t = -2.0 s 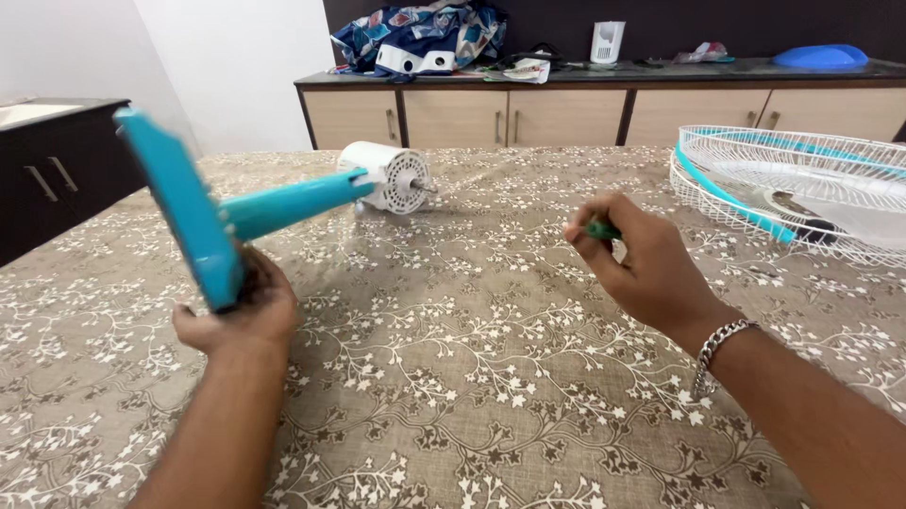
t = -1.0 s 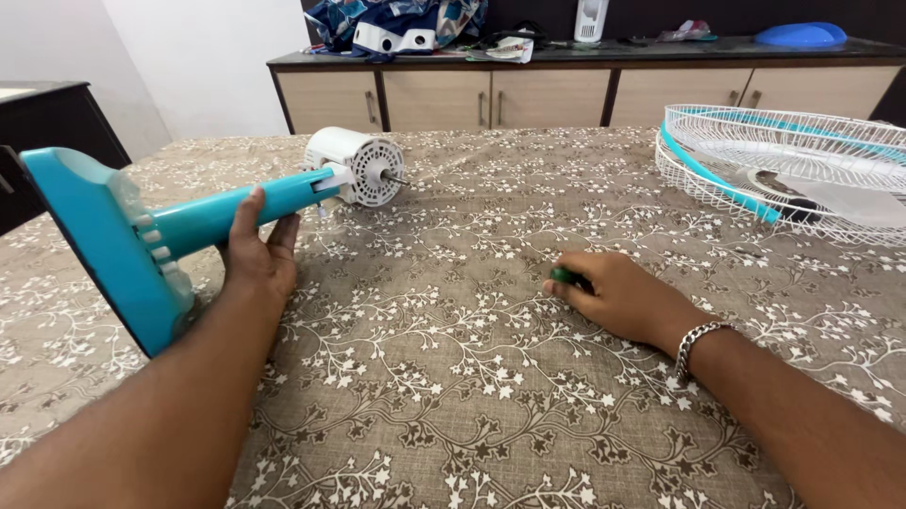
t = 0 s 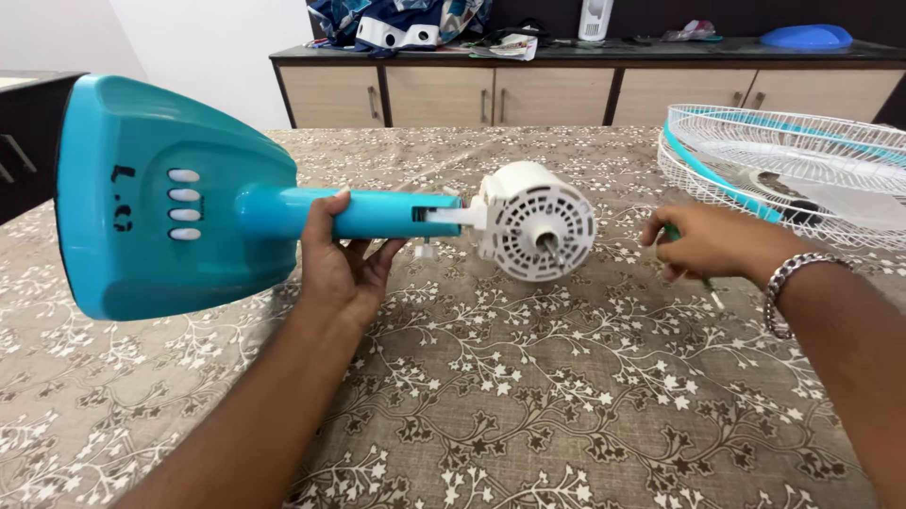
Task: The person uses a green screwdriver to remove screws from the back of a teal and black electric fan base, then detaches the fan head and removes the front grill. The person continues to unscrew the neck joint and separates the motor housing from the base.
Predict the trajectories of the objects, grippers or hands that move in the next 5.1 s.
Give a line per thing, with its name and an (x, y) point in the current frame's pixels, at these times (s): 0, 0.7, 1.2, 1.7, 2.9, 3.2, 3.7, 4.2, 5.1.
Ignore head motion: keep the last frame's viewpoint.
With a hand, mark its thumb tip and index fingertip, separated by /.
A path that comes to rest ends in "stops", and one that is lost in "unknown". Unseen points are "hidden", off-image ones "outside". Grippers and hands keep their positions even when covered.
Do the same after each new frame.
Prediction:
teal table fan body with white motor: (311, 213) (291, 222) (285, 222) (285, 226) (305, 223) (308, 225) (301, 240) (287, 248) (306, 216)
green screwdriver: (682, 247) (727, 287) stops
white wire fan grill: (800, 158) (800, 158) (803, 153) (800, 120) (540, 87) (502, 117) (497, 134) (489, 150) (515, 153)
left hand: (338, 197)/(350, 201) (305, 216)/(316, 215) (399, 280)/(391, 280) (408, 275)/(424, 205) (390, 123)/(398, 143) (405, 167)/(404, 166) (398, 209)/(382, 171) (335, 217)/(336, 199) (323, 207)/(341, 186)
right hand: (649, 254)/(649, 249) (691, 218)/(708, 209) (819, 184)/(867, 153) (836, 170)/(860, 169) (694, 295)/(720, 279) (670, 326)/(689, 306) (659, 324)/(662, 304) (682, 320)/(686, 270) (658, 345)/(704, 315)

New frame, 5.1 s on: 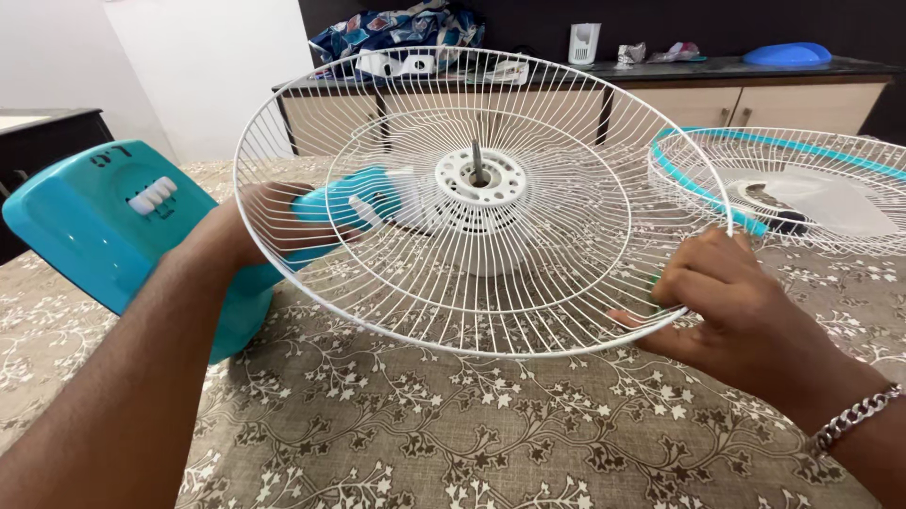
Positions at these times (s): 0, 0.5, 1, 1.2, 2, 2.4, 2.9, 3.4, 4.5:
teal table fan body with white motor: (304, 233) (313, 214) (314, 211) (313, 211) (310, 214) (312, 207) (289, 257) (329, 206) (287, 238)
white wire fan grill: (480, 178) (483, 178) (673, 69) (784, 35) (762, 175) (712, 170) stops
left hand: (320, 225)/(337, 205) (336, 236)/(341, 203) (352, 251)/(325, 199) (357, 254)/(327, 200) (353, 253)/(323, 207) (358, 240)/(323, 203) (358, 243)/(331, 188) (349, 252)/(337, 187) (302, 207)/(352, 217)
right hand: (628, 347)/(668, 319) (633, 330)/(685, 299) (786, 231)/(843, 226) (818, 199)/(868, 198) (798, 217)/(853, 193) (596, 275)/(645, 182) (465, 253)/(510, 190) (464, 246)/(518, 185) (467, 257)/(525, 184)

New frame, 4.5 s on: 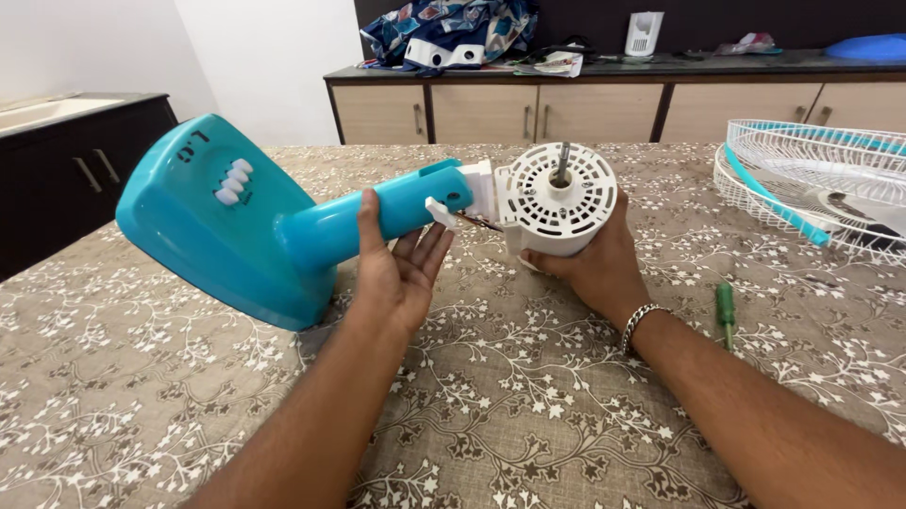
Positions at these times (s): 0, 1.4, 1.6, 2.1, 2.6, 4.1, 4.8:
green screwdriver: (726, 312) (726, 312) (726, 312) (726, 312) (726, 312) (683, 278) (505, 246)
left hand: (365, 197)/(409, 209) (367, 215)/(404, 201) (365, 214)/(404, 199) (355, 214)/(411, 196) (341, 221)/(412, 199) (379, 195)/(406, 195) (382, 194)/(397, 195)
right hand: (526, 256)/(593, 182) (527, 255)/(592, 191) (526, 255)/(593, 191) (524, 265)/(600, 176) (522, 262)/(606, 172) (697, 273)/(686, 279) (509, 234)/(497, 253)

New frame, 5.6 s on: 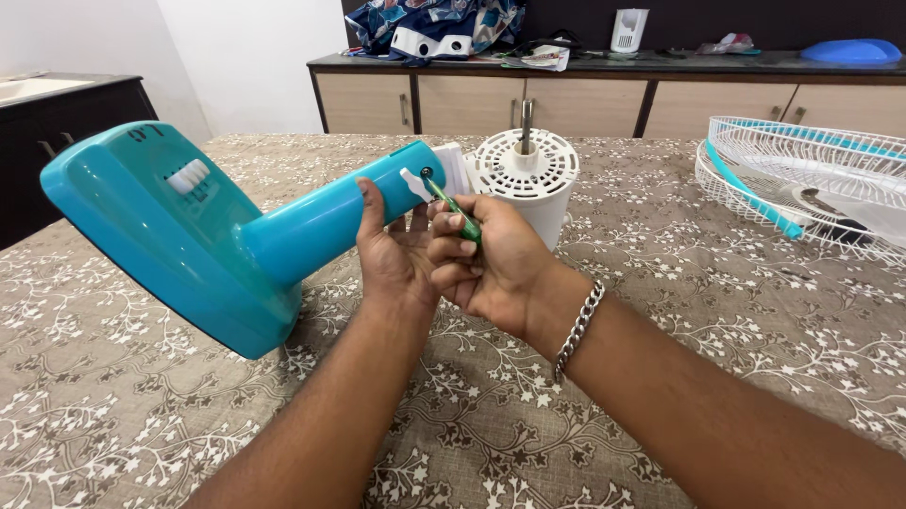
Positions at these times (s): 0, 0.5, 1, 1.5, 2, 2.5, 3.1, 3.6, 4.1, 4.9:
green screwdriver: (459, 215) (459, 213) (468, 200) (464, 220) (466, 221) (466, 227) (455, 237) (477, 229) (460, 214) (470, 231)
left hand: (358, 183)/(420, 195) (359, 183)/(428, 202) (370, 191)/(387, 182) (366, 187)/(393, 175) (364, 187)/(404, 177) (367, 192)/(402, 180) (367, 190)/(404, 184) (367, 194)/(392, 179) (366, 191)/(386, 181) (368, 198)/(399, 188)
right hand: (456, 199)/(448, 212) (447, 194)/(443, 202) (473, 211)/(476, 214) (459, 202)/(446, 219) (459, 199)/(440, 223) (454, 203)/(435, 220) (453, 210)/(439, 224) (464, 200)/(443, 206) (453, 224)/(464, 204) (463, 204)/(426, 225)

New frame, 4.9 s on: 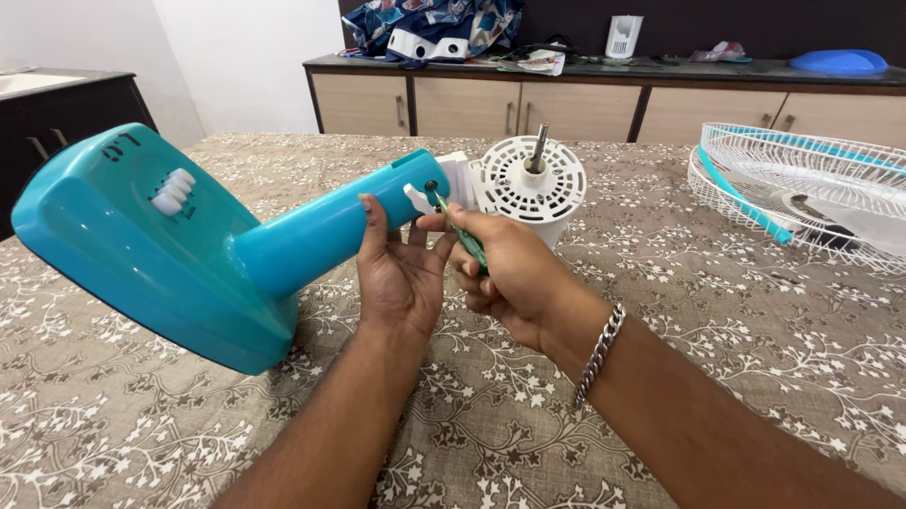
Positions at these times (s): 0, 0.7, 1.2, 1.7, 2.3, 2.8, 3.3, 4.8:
green screwdriver: (464, 238) (464, 227) (466, 232) (469, 235) (456, 214) (472, 216) (463, 272) (618, 165)
left hand: (363, 202)/(394, 192) (363, 207)/(391, 195) (367, 200)/(417, 194) (363, 199)/(401, 185) (386, 206)/(396, 194) (371, 199)/(386, 191) (369, 195)/(416, 203) (358, 195)/(366, 196)
right hand: (458, 209)/(421, 230) (468, 204)/(415, 217) (443, 185)/(425, 223) (456, 199)/(421, 218) (449, 219)/(461, 234) (451, 219)/(453, 237) (457, 192)/(416, 238) (525, 193)/(594, 160)

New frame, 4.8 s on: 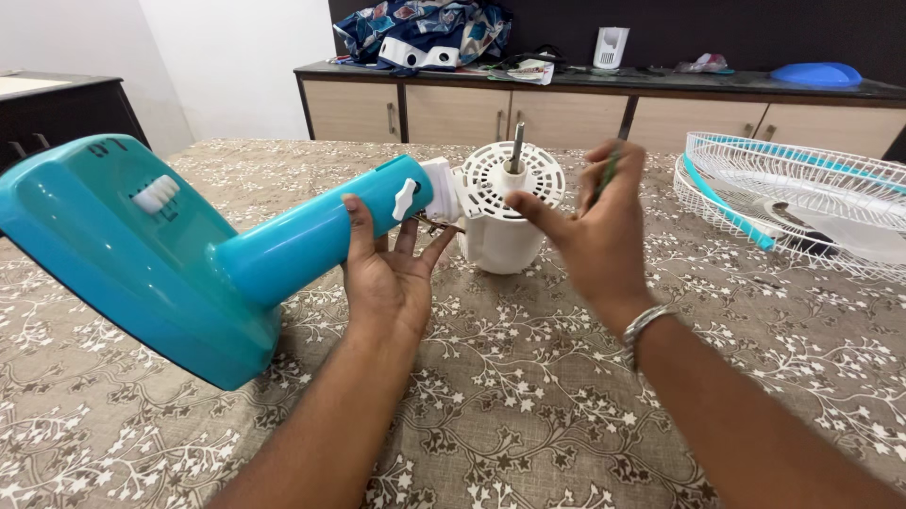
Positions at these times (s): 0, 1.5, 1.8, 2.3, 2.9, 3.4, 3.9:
teal table fan body with white motor: (294, 243) (307, 229) (304, 232) (301, 233) (297, 233) (288, 235) (282, 237)
green screwdriver: (607, 173) hidden hidden hidden (577, 221) (550, 266) (553, 267)
white wing knob: (403, 198) (400, 221) (396, 225) (402, 230) (397, 209) (396, 228) (398, 230)
left hand: (350, 202)/(359, 203) (416, 226)/(383, 261) (369, 207)/(417, 241) (394, 204)/(427, 237) (406, 204)/(396, 232) (431, 229)/(382, 195) (416, 234)/(383, 208)
right hand: (517, 200)/(584, 168) (504, 274)/(564, 212) (503, 274)/(561, 213) stops

